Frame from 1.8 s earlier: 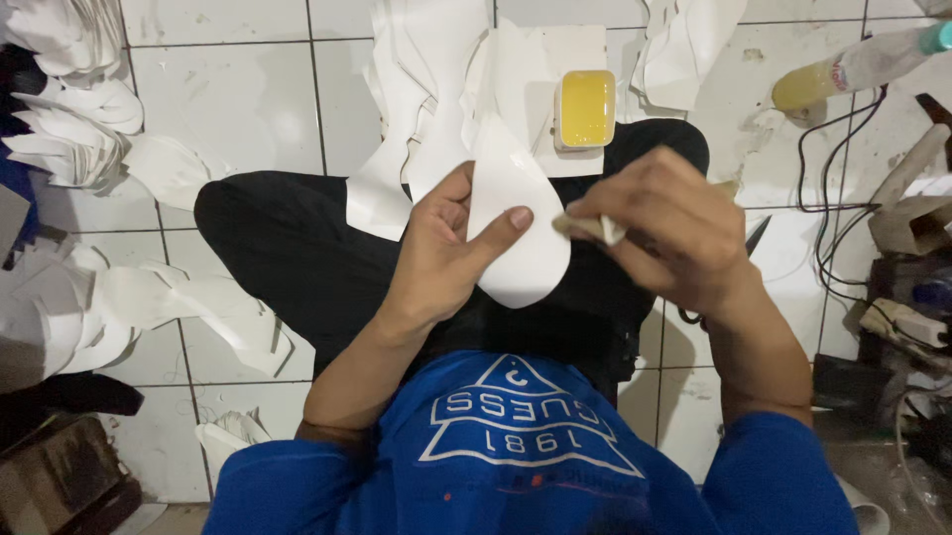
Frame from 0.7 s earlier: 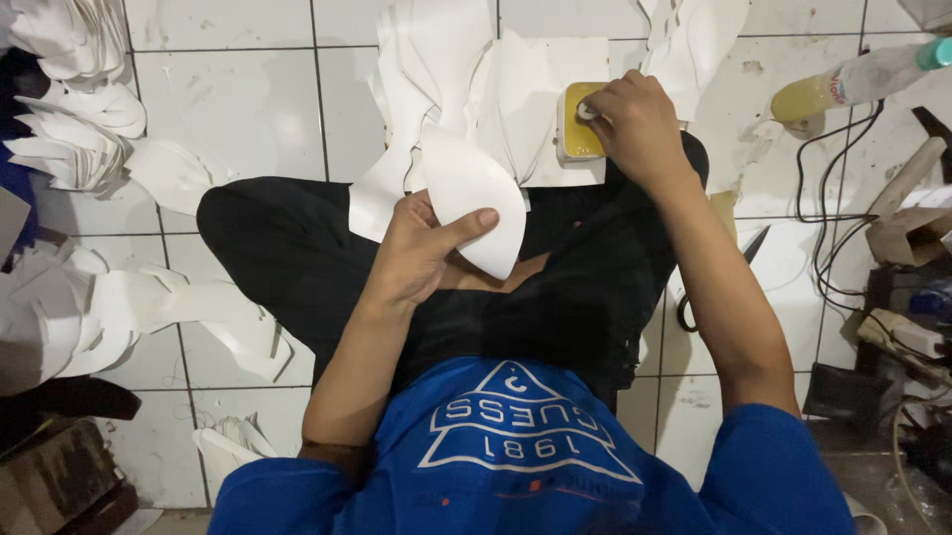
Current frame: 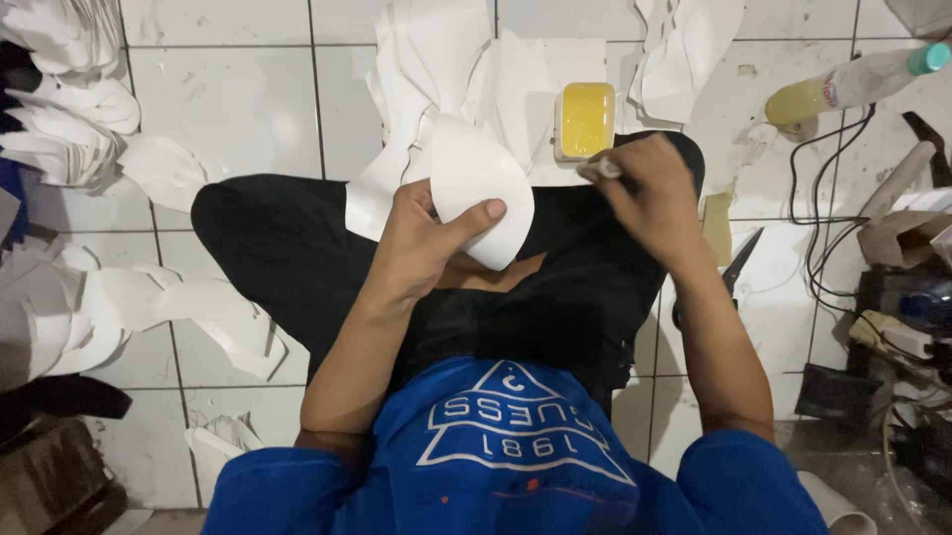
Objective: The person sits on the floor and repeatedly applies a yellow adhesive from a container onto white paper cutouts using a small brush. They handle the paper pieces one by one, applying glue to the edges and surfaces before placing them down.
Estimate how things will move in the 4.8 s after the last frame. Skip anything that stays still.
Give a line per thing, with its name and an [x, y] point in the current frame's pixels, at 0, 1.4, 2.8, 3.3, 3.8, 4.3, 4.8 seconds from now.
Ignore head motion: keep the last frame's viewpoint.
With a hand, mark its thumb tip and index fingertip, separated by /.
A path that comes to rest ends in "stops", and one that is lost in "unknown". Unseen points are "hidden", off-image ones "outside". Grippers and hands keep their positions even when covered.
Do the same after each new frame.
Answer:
small rolled glue brush: [599, 169] [593, 219] [575, 244] [563, 274] [588, 211] [581, 220] [573, 231]
white curved paper cutout: [480, 186] [507, 212] [499, 187] [487, 180] [500, 180] [497, 176] [488, 151]
left hand: [503, 205]/[491, 188] [534, 261]/[526, 198] [528, 247]/[520, 184] [524, 236]/[511, 172] [532, 235]/[521, 164] [530, 232]/[519, 165] [526, 209]/[512, 149]
right hand: [590, 179]/[599, 167] [579, 218]/[575, 206] [576, 243]/[563, 223] [590, 252]/[554, 244] [569, 214]/[578, 199] [586, 219]/[569, 213] [586, 227]/[562, 213]

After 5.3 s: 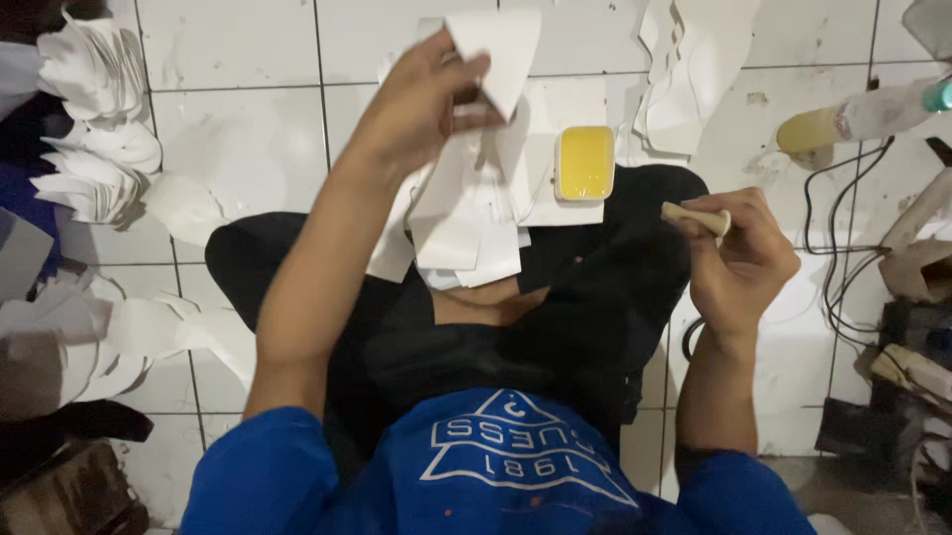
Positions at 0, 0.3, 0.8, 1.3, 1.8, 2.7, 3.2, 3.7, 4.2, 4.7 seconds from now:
small rolled glue brush: [696, 218] [689, 182] [711, 177] [692, 179] [607, 157] [616, 157] [600, 191] [594, 268] [572, 262] [573, 283]
white curved paper cutout: [495, 56] outside outside outside outside hidden hidden hidden hidden hidden
white curved paper cutout: hidden [514, 142] [514, 142] [514, 142] [514, 142] [507, 139] [493, 197] [518, 273] [521, 305] [527, 308]
right hand: [678, 211]/[691, 214] [679, 179]/[690, 178] [708, 170]/[705, 177] [688, 175]/[688, 174] [593, 157]/[605, 153] [605, 156]/[619, 150] [588, 192]/[601, 183] [571, 268]/[580, 257] [560, 264]/[557, 259] [557, 288]/[552, 276]

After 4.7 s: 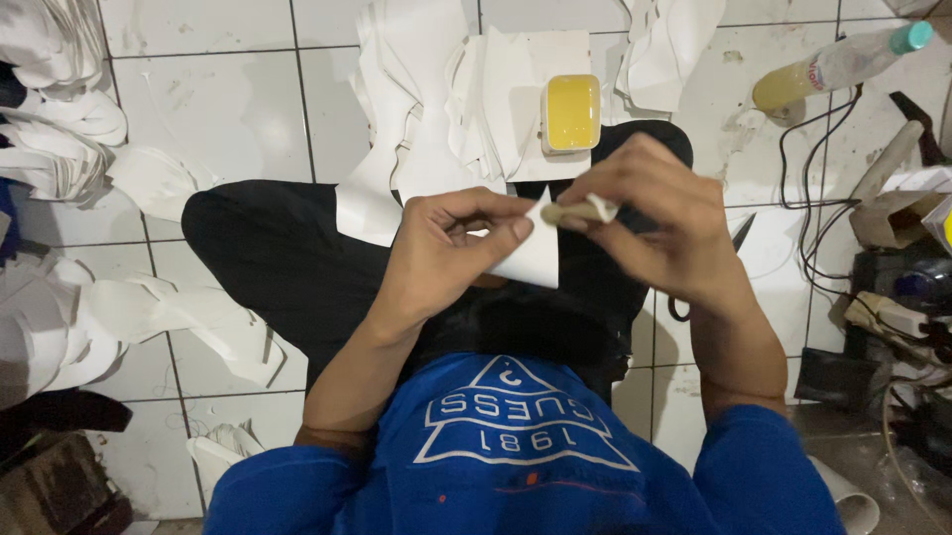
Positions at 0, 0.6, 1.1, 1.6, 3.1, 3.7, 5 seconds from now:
small rolled glue brush: [580, 213] [572, 262] [562, 272] [574, 237] [578, 100] [590, 128] [557, 225]
white curved paper cutout: [531, 250] [517, 235] [515, 216] [514, 246] [462, 198] [457, 189] [487, 211]
left hand: [529, 227]/[532, 206] [498, 190]/[501, 183] [501, 204]/[496, 162] [525, 242]/[532, 224] [477, 218]/[476, 191] [469, 198]/[469, 182] [509, 243]/[500, 187]
right hand: [564, 220]/[559, 206] [568, 256]/[565, 250] [549, 281]/[550, 265] [561, 235]/[559, 229] [584, 107]/[579, 98] [580, 130]/[587, 125] [545, 229]/[542, 218]

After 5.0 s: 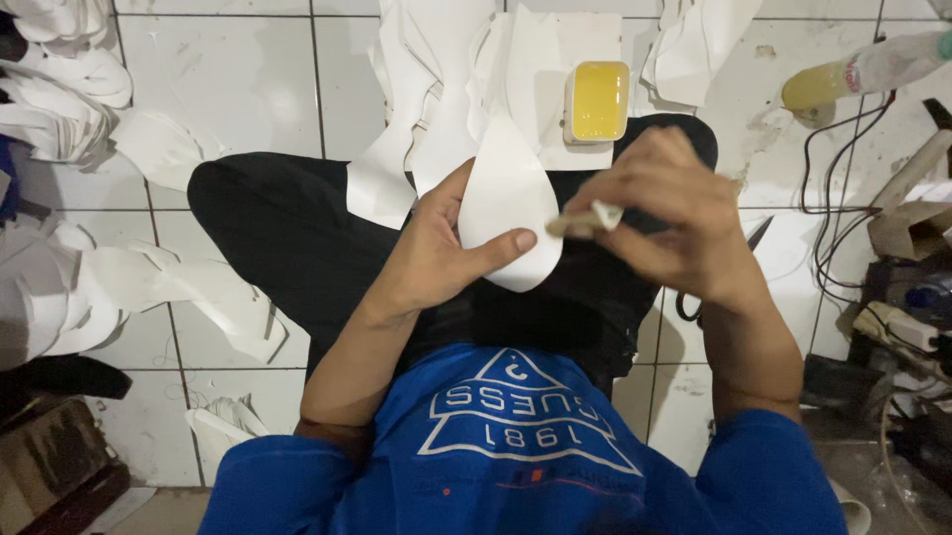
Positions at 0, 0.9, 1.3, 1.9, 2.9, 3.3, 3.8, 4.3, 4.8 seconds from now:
small rolled glue brush: [585, 221] [584, 198] [592, 221] [581, 231] [604, 137] [612, 147] [589, 210] [581, 210] [584, 227]
white curved paper cutout: [509, 201] [512, 207] [510, 209] [506, 189] [471, 160] [469, 154] [506, 184] stops
left hand: [531, 236]/[524, 177] [535, 232]/[520, 178] [533, 241]/[536, 197] [532, 222]/[526, 182] [492, 185]/[472, 137] [495, 187]/[477, 139] [522, 227]/[516, 176] [518, 228]/[517, 177] [524, 250]/[523, 180]
right hand: [572, 224]/[569, 213] [560, 201]/[574, 186] [578, 210]/[585, 208] [576, 224]/[576, 218] [598, 144]/[609, 133] [600, 154]/[616, 143] [570, 220]/[577, 205] [562, 219]/[575, 197] [565, 226]/[573, 211]

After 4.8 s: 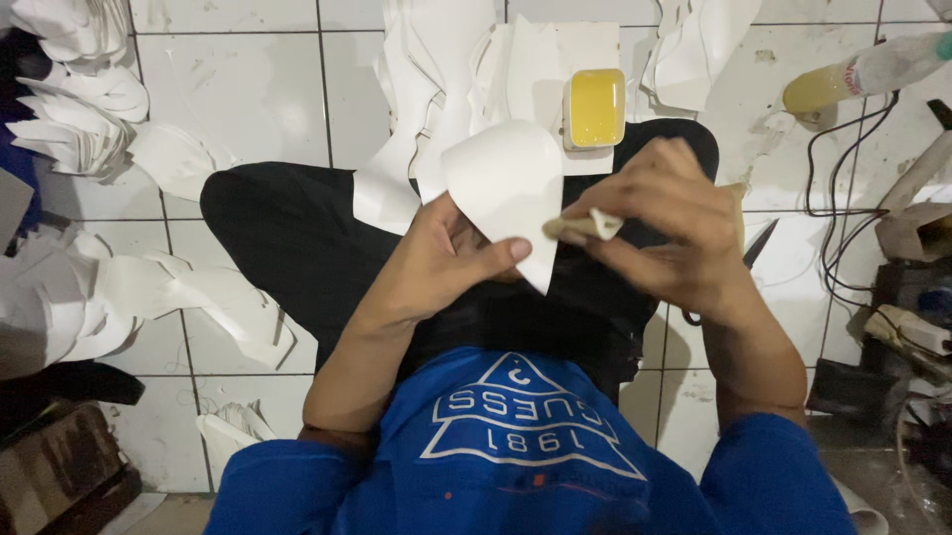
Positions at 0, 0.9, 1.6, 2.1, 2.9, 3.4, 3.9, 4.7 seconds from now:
small rolled glue brush: [582, 227] [558, 273] [605, 205] [640, 140] [576, 259] [707, 119] [732, 114] [648, 104]
white curved paper cutout: [509, 186] [485, 154] [522, 186] [532, 185] [499, 77] outside outside outside
left hand: [525, 251]/[523, 183] [510, 199]/[496, 160] [531, 252]/[530, 184] [529, 260]/[539, 211] [518, 142]/[479, 90] unknown
right hand: [564, 227]/[570, 212] [554, 275]/[554, 267] [574, 203]/[597, 186] [612, 143]/[636, 121] [579, 254]/[564, 242] [697, 117]/[709, 116] [728, 107]/[726, 118] [638, 109]/[655, 91]

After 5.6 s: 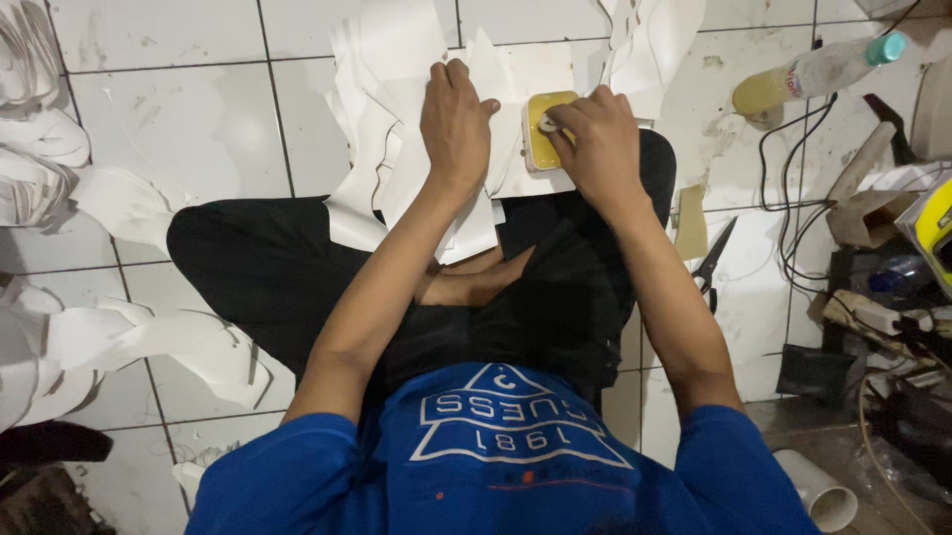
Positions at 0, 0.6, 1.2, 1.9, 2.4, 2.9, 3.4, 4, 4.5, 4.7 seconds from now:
small rolled glue brush: [550, 122] [562, 179] [563, 185] [550, 282] [558, 272] [547, 325] [550, 393] [585, 301] [552, 317] [552, 285]
white curved paper cutout: [488, 104] [445, 154] [468, 194] [503, 309] [508, 321] [493, 318] [489, 267] [485, 270] [484, 276] [493, 286]
left hand: [489, 103]/[466, 84] [427, 109]/[428, 108] [461, 202]/[460, 185] [503, 296]/[506, 266] [505, 305]/[511, 278] [488, 280]/[495, 249] [465, 231]/[461, 201] [494, 289]/[503, 266] [501, 304]/[508, 286] [506, 307]/[509, 291]
right hand: [552, 126]/[553, 118] [554, 180]/[565, 175] [553, 190]/[570, 175] [530, 290]/[537, 273] [536, 280]/[542, 263] [527, 328]/[526, 310] [560, 409]/[547, 381] [567, 320]/[576, 293] [550, 311]/[538, 298] [551, 290]/[541, 280]

